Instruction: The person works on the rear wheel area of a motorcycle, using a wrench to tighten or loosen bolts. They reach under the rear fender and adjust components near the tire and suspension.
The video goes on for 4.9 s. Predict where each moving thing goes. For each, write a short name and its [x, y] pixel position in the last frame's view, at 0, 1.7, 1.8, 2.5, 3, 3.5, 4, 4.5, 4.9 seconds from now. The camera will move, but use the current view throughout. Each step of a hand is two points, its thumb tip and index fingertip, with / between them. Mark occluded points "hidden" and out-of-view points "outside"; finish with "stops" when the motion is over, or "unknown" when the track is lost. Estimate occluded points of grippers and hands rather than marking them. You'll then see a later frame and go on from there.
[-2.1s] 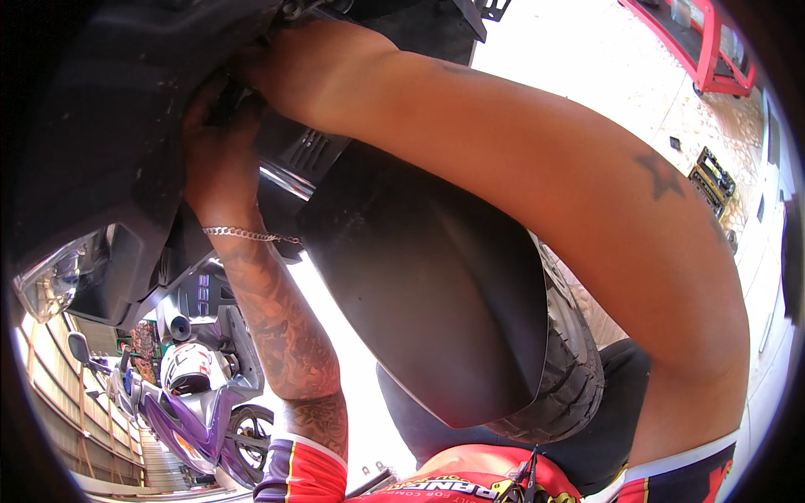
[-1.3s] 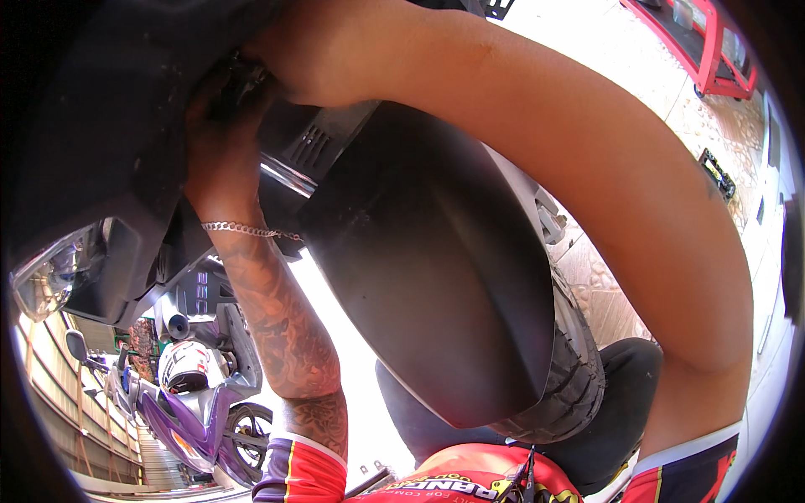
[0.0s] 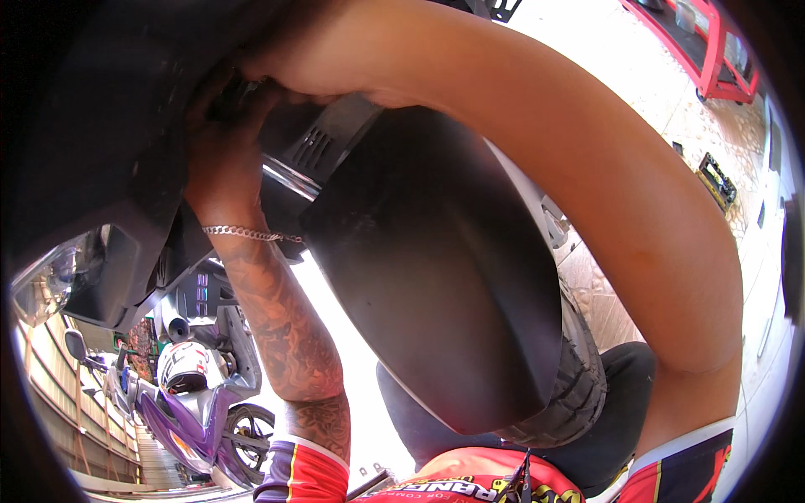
small metal wrench: hidden hidden hidden hidden [266, 67] hidden hidden hidden [365, 79]
right hand: [269, 95]/[268, 88] [290, 90]/[282, 83] [285, 90]/[278, 82] [297, 78]/[289, 71] [311, 78]/[297, 75] [310, 78]/[292, 77] [286, 86]/[290, 81] [237, 71]/[238, 66] [279, 56]/[268, 51]

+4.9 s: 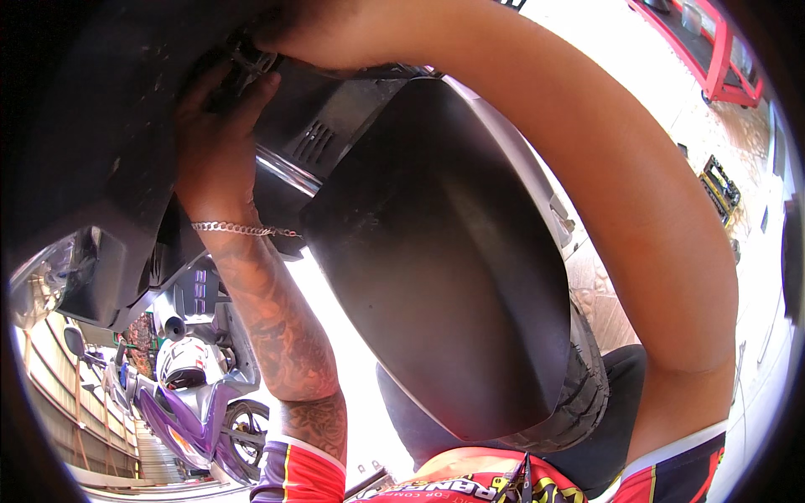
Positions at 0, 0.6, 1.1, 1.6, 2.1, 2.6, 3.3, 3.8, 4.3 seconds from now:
left hand: [272, 78]/[244, 55] [271, 78]/[231, 59] [267, 111]/[210, 81] [265, 123]/[199, 104] [278, 119]/[206, 104] [278, 109]/[222, 79] [280, 115]/[216, 86] [274, 109]/[225, 84] [259, 108]/[208, 92]
right hand: [276, 48]/[265, 42] [302, 70]/[291, 61] [267, 83]/[266, 70] [227, 45]/[234, 46] [237, 53]/[245, 50] [265, 54]/[267, 44] [250, 62]/[244, 52] [266, 43]/[241, 25] [246, 68]/[258, 57]

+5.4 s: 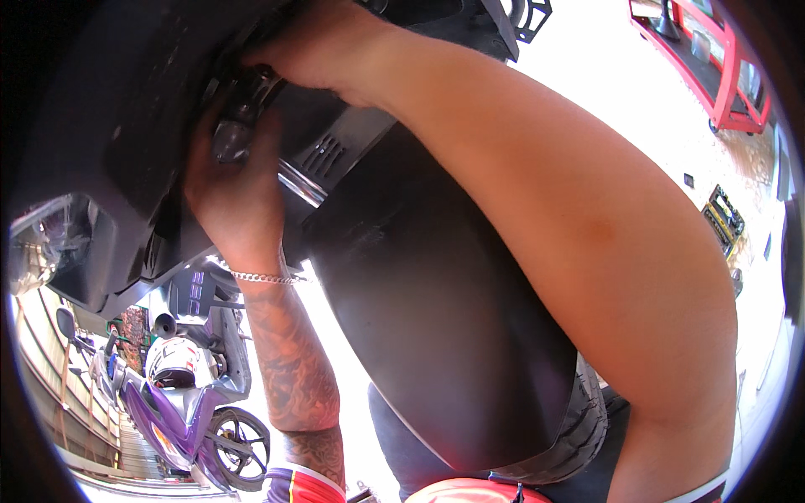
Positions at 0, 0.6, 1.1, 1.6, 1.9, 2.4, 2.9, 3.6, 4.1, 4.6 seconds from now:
small metal wrench: hidden hidden hidden hidden hidden hidden [280, 75] [329, 85] [345, 88] [343, 83]
left hand: [271, 114]/[227, 95] [273, 116]/[223, 100] [276, 117]/[224, 95] [270, 105]/[228, 75] [271, 100]/[234, 67] [259, 88]/[240, 63] [249, 81]/[242, 63] [267, 65]/[262, 63] [260, 75]/[249, 68] [264, 83]/[246, 71]
right hand: [253, 59]/[271, 60] [273, 60]/[278, 50] [272, 73]/[262, 56] [278, 72]/[268, 56] [298, 73]/[294, 59] [295, 72]/[296, 59] [298, 76]/[291, 67] [298, 76]/[287, 74] [282, 71]/[275, 70] [269, 67]/[265, 65]

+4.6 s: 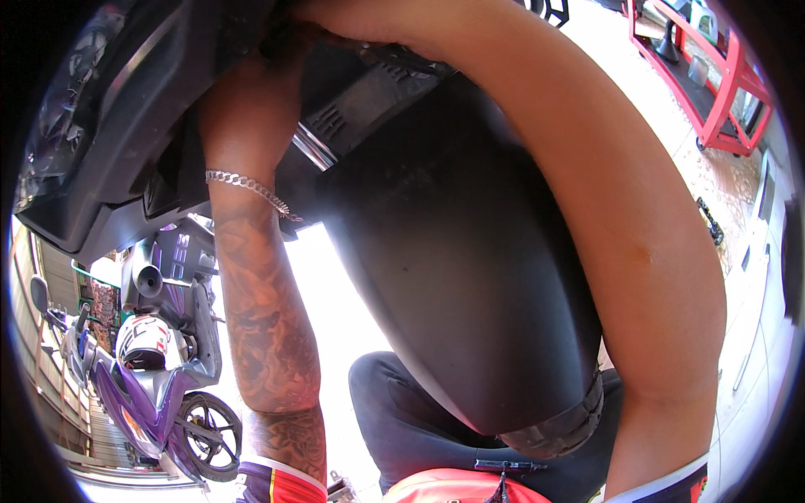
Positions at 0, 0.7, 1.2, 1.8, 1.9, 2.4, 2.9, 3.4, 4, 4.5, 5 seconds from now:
small metal wrench: [371, 50] [340, 26] [316, 10] [366, 48] [366, 48] [365, 48] [413, 60] hidden hidden [393, 69] [358, 58]
left hand: [299, 34]/[278, 22] [306, 26]/[284, 6] [313, 29]/[292, 8] [317, 30]/[293, 3] [315, 32]/[291, 6] [312, 34]/[283, 24] [312, 36]/[289, 14] [308, 27]/[284, 12] [302, 44]/[285, 22] [304, 34]/[283, 11] [295, 39]/[273, 16]
right hand: [303, 22]/[295, 21] [334, 32]/[331, 24] [324, 42]/[307, 32] [298, 8]/[269, 1] [304, 13]/[269, 4] [281, 17]/[270, 6] [335, 16]/[329, 6] [334, 18]/[337, 15] [303, 18]/[271, 10] [297, 13]/[281, 5] [294, 13]/[292, 4]

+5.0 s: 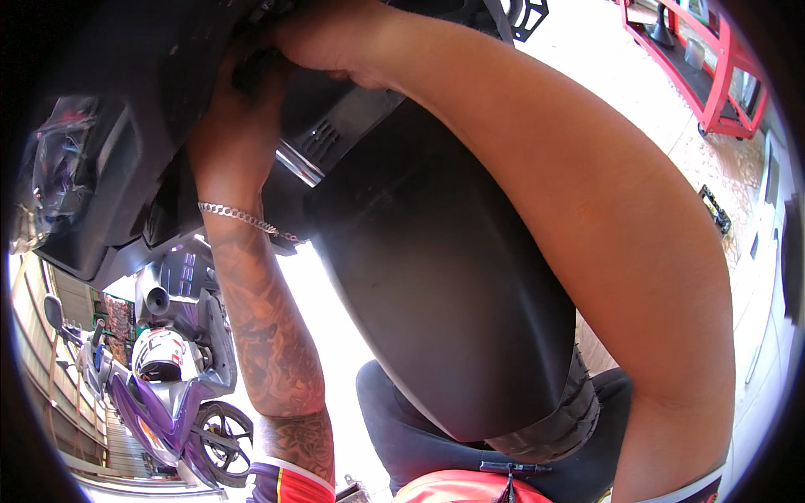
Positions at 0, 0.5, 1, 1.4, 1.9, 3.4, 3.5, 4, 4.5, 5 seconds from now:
small metal wrench: [340, 75] hidden hidden hidden hidden hidden hidden hidden [311, 56] [303, 47]
left hand: [274, 66]/[252, 44] [287, 58]/[253, 32] [280, 57]/[267, 28] [281, 65]/[260, 40] [276, 68]/[258, 40] [279, 67]/[275, 45] [273, 69]/[272, 44] [268, 66]/[266, 50] stops
right hand: [272, 39]/[271, 29] [318, 69]/[324, 57] [301, 61]/[299, 52] [326, 65]/[331, 53] [321, 65]/[323, 54] [293, 79]/[281, 71] [289, 82]/[276, 72] [287, 78]/[268, 66] [302, 78]/[279, 62] [293, 80]/[265, 63]

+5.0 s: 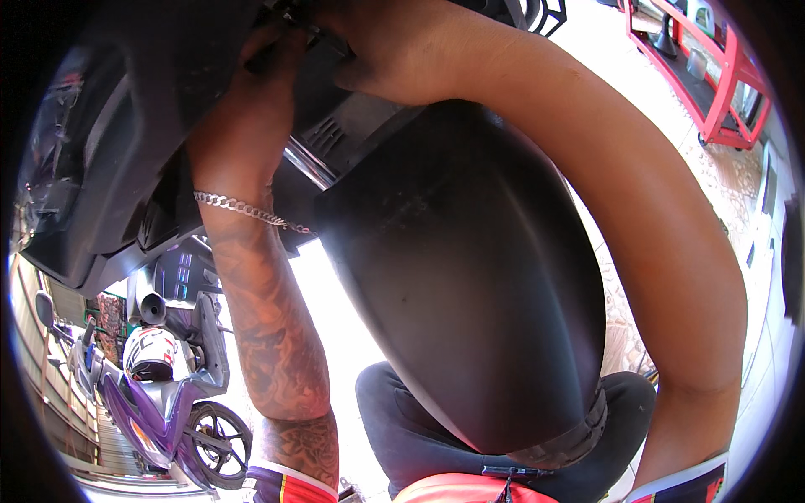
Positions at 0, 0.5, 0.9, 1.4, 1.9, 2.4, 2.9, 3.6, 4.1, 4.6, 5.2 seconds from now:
small metal wrench: [322, 35] hidden hidden hidden hidden [325, 24] [304, 28] [361, 54] [332, 40] [324, 37] [378, 73]
left hand: [286, 43]/[278, 33] [271, 58]/[261, 43] [296, 30]/[289, 26] [290, 39]/[281, 33] [286, 40]/[281, 27] [294, 39]/[292, 23] [288, 43]/[283, 35] [282, 39]/[281, 20] [291, 45]/[288, 25] [292, 41]/[283, 35] [300, 35]/[293, 15]

